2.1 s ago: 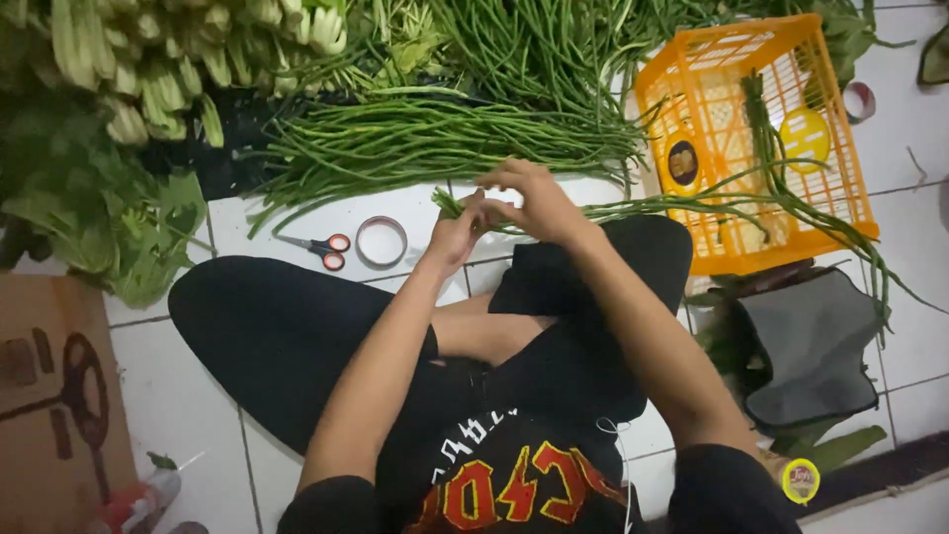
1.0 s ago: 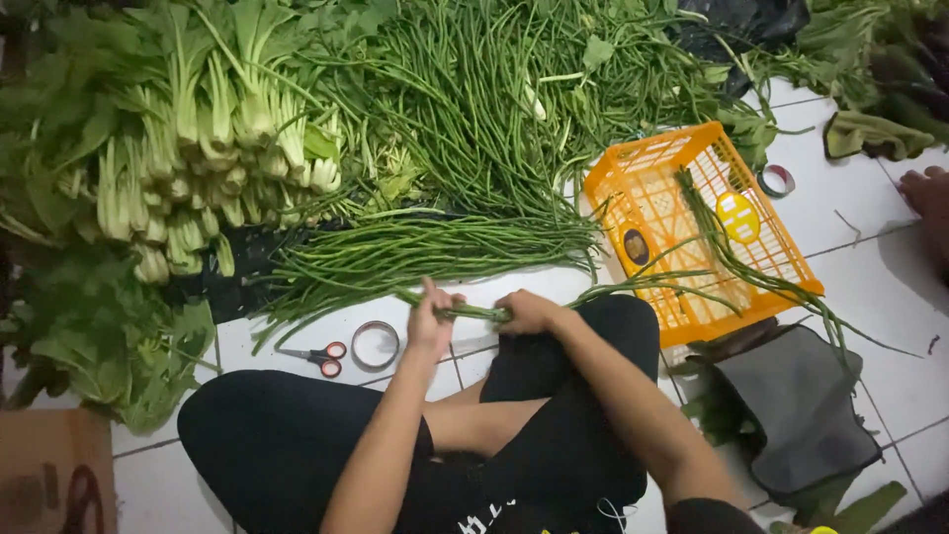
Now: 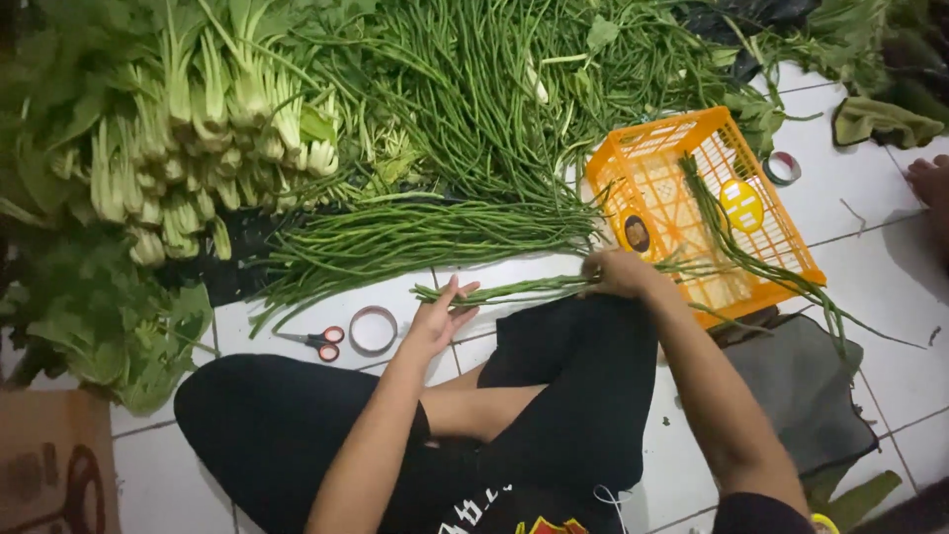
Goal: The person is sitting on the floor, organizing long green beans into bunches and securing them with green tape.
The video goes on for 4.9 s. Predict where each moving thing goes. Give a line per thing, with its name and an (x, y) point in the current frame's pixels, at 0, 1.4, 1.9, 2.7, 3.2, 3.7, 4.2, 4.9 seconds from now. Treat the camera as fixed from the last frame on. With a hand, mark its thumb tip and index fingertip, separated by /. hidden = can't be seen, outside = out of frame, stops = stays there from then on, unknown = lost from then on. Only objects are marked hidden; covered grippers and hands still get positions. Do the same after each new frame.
roll of green tape: (372, 329) (384, 315) (414, 273) (433, 271) (443, 264) (440, 270) (419, 249) (455, 279)
left hand: (451, 275)/(459, 298) (399, 333)/(377, 299) (433, 296)/(408, 247) (451, 304)/(432, 250) (455, 301)/(423, 253) (450, 309)/(430, 256) (435, 296)/(402, 225) (450, 316)/(436, 267)
right hand: (584, 295)/(586, 276) (465, 313)/(453, 295) (455, 296)/(448, 265) (443, 295)/(441, 267) (453, 298)/(461, 241) (463, 299)/(469, 236) (442, 277)/(465, 231) (473, 311)/(474, 243)

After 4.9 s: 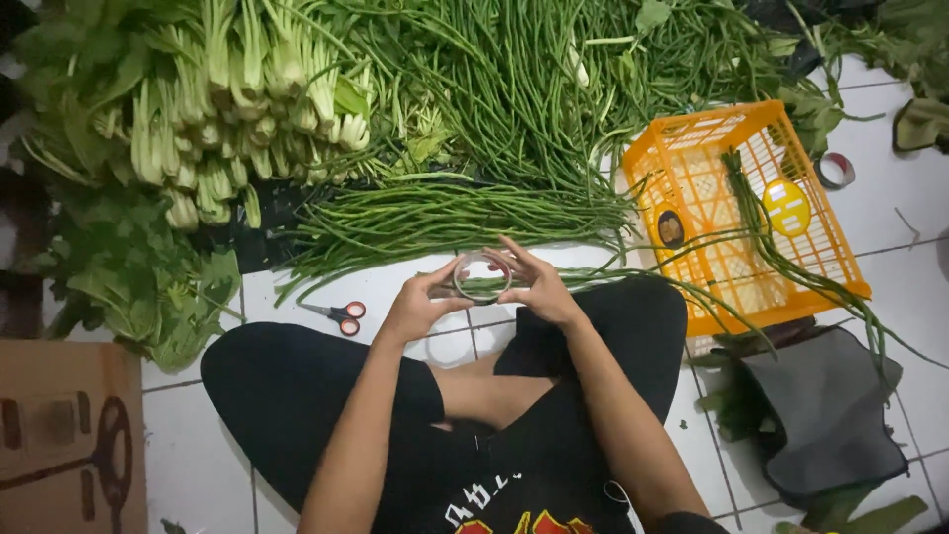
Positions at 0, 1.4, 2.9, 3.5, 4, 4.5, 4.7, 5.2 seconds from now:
roll of green tape: (482, 276) (470, 272) (478, 266) (474, 242) (474, 236) (478, 253) (476, 255) (460, 267)
left hand: (471, 308)/(460, 256) (477, 299)/(453, 247) (475, 285)/(473, 260) (455, 257)/(456, 247) (459, 252)/(464, 236) (458, 259)/(468, 249) (464, 265)/(469, 250) (481, 284)/(470, 283)
right hand: (496, 305)/(502, 234) (483, 292)/(487, 242) (489, 287)/(491, 239) (481, 250)/(486, 221) (498, 229)/(487, 220) (500, 237)/(494, 222) (493, 245)/(493, 234) (465, 271)/(472, 251)

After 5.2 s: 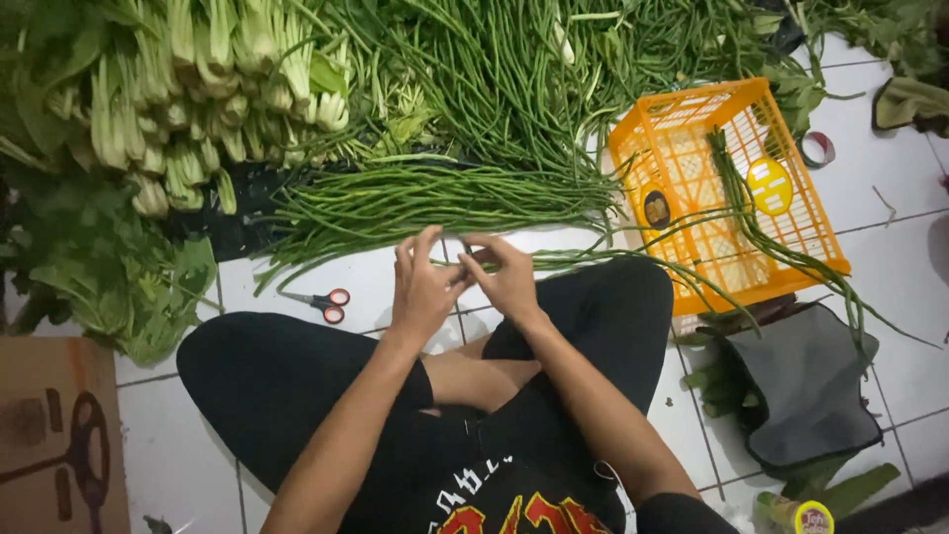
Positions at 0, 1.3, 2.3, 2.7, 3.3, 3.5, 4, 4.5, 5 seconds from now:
roll of green tape: (452, 257) (468, 274) (459, 265) stops
left hand: (474, 274)/(463, 273) (482, 295)/(463, 266) (473, 287)/(450, 267) stops
right hand: (458, 260)/(464, 239) (475, 256)/(486, 229) (460, 256)/(474, 234) (463, 256)/(473, 238) (463, 258)/(485, 248) (462, 258)/(490, 241) (462, 256)/(488, 242) (463, 257)/(481, 238) (465, 261)/(480, 232)

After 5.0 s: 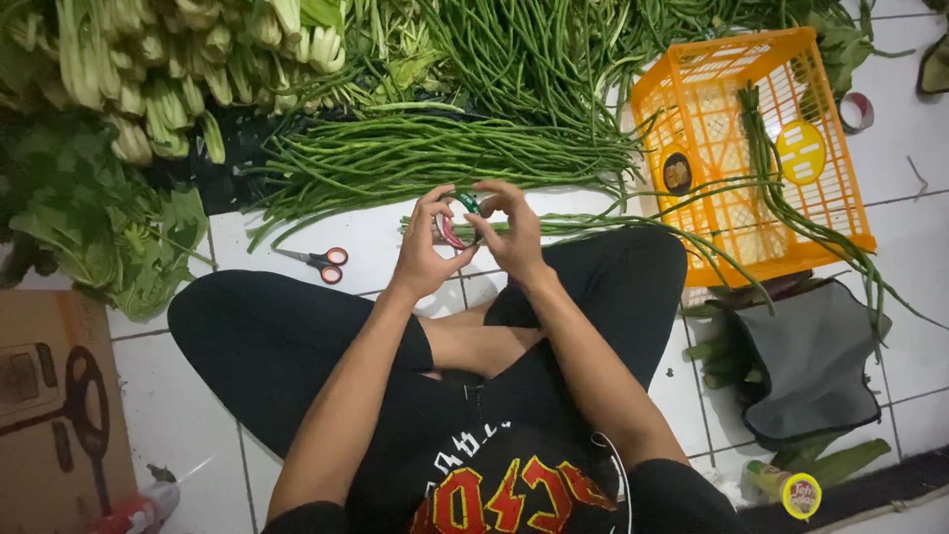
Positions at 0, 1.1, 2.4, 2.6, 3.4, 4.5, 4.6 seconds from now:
roll of green tape: (460, 220) (461, 221) (459, 223) (459, 221) (460, 220) (465, 231) (472, 236)
left hand: (477, 244)/(450, 217) (478, 244)/(453, 206) (478, 247)/(458, 194) (477, 247)/(459, 190) (477, 244)/(461, 187) (485, 253)/(467, 202) (491, 274)/(475, 212)
right hand: (466, 214)/(484, 184) (480, 196)/(473, 180) (471, 192)/(463, 179) (472, 191)/(464, 175) (480, 192)/(462, 160) (489, 204)/(458, 161) (490, 199)/(460, 157)

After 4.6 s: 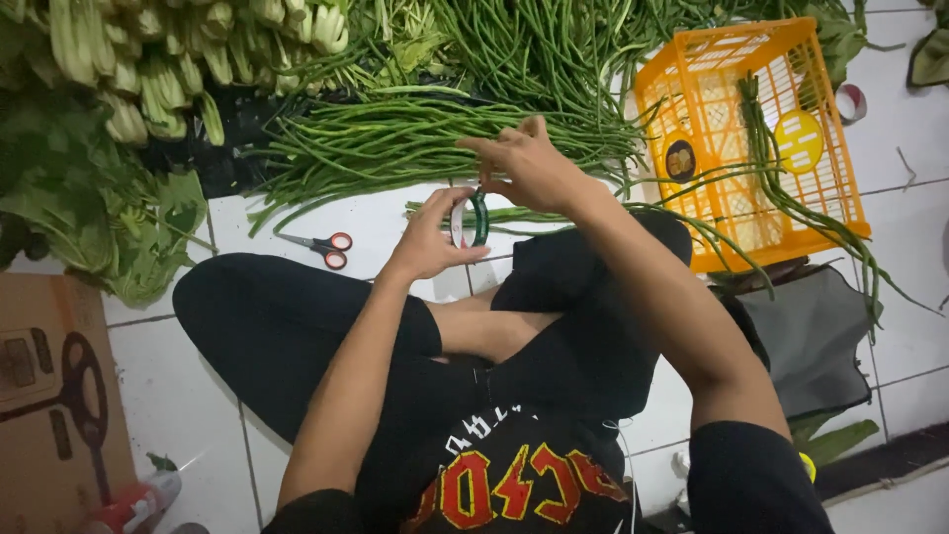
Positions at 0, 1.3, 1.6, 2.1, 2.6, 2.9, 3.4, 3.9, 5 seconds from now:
roll of green tape: (470, 220) (450, 203) (460, 208) (459, 216) (447, 215) (443, 214) (453, 227) (405, 212) (412, 214)
red and black scissors: (320, 246) (320, 246) (320, 246) (320, 246) (320, 246) (320, 246) (320, 246) (320, 246) (442, 277)
left hand: (490, 257)/(473, 195) (463, 212)/(449, 171) (481, 229)/(471, 189) (474, 228)/(464, 188) (467, 217)/(451, 184) (466, 216)/(450, 181) (472, 229)/(467, 206) (426, 202)/(408, 172) (433, 211)/(419, 174)
right hand: (489, 182)/(459, 137) (506, 151)/(505, 132) (497, 154)/(496, 126) (480, 140)/(493, 132) (470, 134)/(483, 133) (470, 135)/(481, 139) (465, 136)/(468, 125) (435, 171)/(433, 157) (464, 293)/(454, 268)

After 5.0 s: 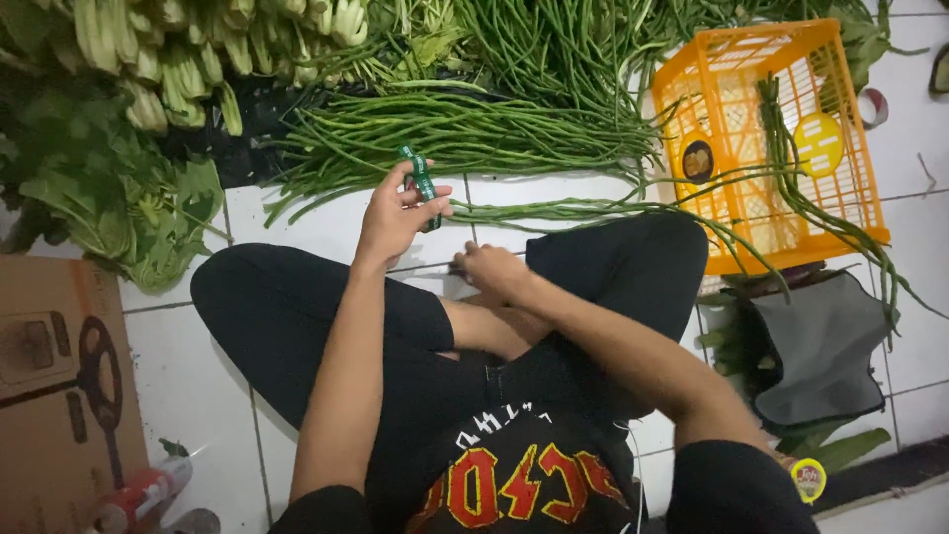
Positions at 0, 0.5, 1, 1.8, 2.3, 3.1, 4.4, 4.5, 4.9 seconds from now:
roll of green tape: (423, 203) (442, 215) (445, 218) (448, 219) (396, 200) (405, 200) (428, 203) (432, 203) (463, 223)
red and black scissors: (452, 267) (528, 190) (509, 198) (494, 197) (465, 215) hidden (345, 245) stops
left hand: (444, 200)/(431, 163) (461, 227)/(455, 181) (464, 228)/(460, 185) (466, 230)/(462, 187) (417, 200)/(372, 153) (425, 204)/(393, 159) (444, 218)/(426, 166) (445, 219)/(431, 168) (473, 249)/(469, 197)
right hand: (472, 285)/(462, 260) (540, 211)/(528, 181) (524, 219)/(502, 191) (512, 205)/(493, 190) (485, 232)/(485, 225) (545, 303)/(543, 302) (622, 486)/(626, 490) (629, 474)/(634, 478) (693, 320)/(694, 322)

